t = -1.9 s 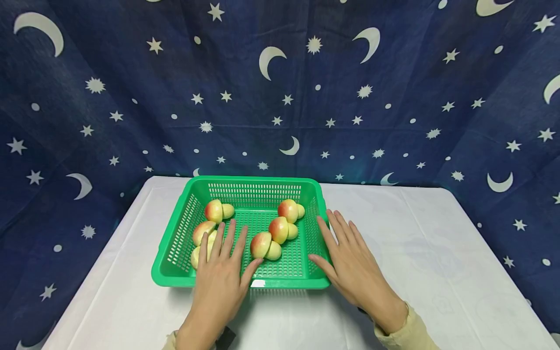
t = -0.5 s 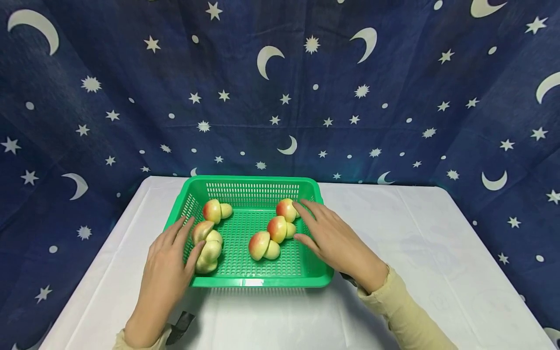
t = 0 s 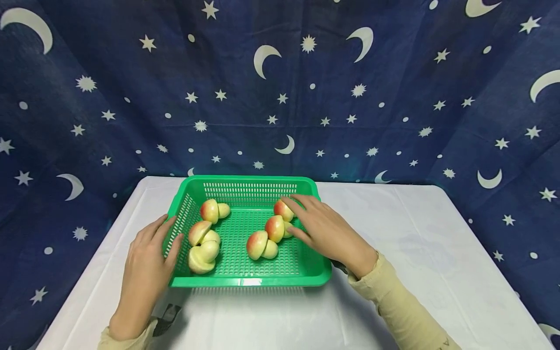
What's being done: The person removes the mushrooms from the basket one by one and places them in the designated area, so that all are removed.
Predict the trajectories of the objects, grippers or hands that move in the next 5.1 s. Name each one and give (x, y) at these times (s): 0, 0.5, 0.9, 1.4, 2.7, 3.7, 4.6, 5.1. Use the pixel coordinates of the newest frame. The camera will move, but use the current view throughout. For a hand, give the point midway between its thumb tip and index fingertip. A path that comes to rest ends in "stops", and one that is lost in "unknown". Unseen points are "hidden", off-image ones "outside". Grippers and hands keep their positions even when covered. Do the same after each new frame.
right hand: (286, 215) (279, 211) (270, 209) (266, 214) (276, 233) (274, 237) (272, 229) (277, 223)

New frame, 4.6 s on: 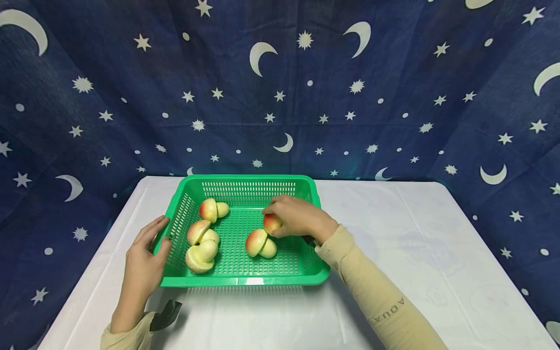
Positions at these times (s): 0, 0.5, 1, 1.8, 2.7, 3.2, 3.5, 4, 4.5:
red and yellow toy mushroom: (274, 224) (279, 219) (288, 214) (306, 207) (325, 205) (334, 205) (340, 207) (344, 209) (349, 212)
right hand: (270, 227) (275, 222) (284, 218) (301, 209) (320, 207) (331, 206) (337, 207) (342, 210) (346, 211)

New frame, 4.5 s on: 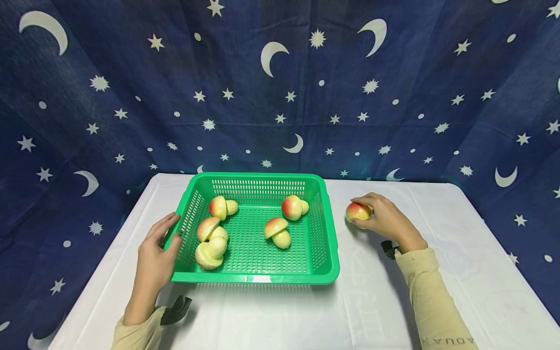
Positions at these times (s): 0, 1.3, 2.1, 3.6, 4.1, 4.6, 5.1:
right hand: (356, 212) (353, 207) (351, 203) (328, 190) (317, 190) (304, 192) (298, 190)

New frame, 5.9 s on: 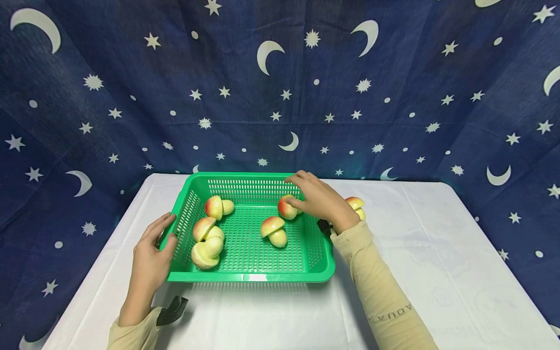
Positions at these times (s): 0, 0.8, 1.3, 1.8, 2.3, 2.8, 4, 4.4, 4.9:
right hand: (286, 192) (281, 193) (283, 197) (285, 202) (287, 212) (285, 211) (280, 205) (282, 205) (287, 202)

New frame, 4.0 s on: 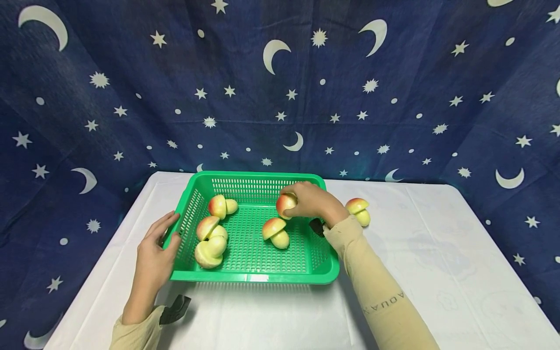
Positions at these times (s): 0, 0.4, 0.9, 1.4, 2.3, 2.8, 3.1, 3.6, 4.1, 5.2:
red and yellow toy mushroom: (288, 205) (290, 203) (295, 202) (304, 200) (315, 197) (324, 198) (330, 199) (340, 199) (355, 202) (377, 203)
right hand: (284, 205) (286, 205) (291, 203) (299, 201) (310, 199) (320, 199) (326, 197) (336, 197) (352, 199) (375, 201)

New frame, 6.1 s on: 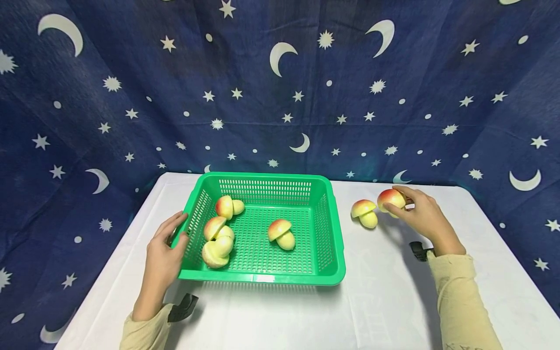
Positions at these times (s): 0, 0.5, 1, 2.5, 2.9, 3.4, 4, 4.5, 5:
right hand: (391, 198) (394, 199) (391, 201) (394, 198) (395, 196) (391, 189) (374, 183) (353, 182) (333, 188)

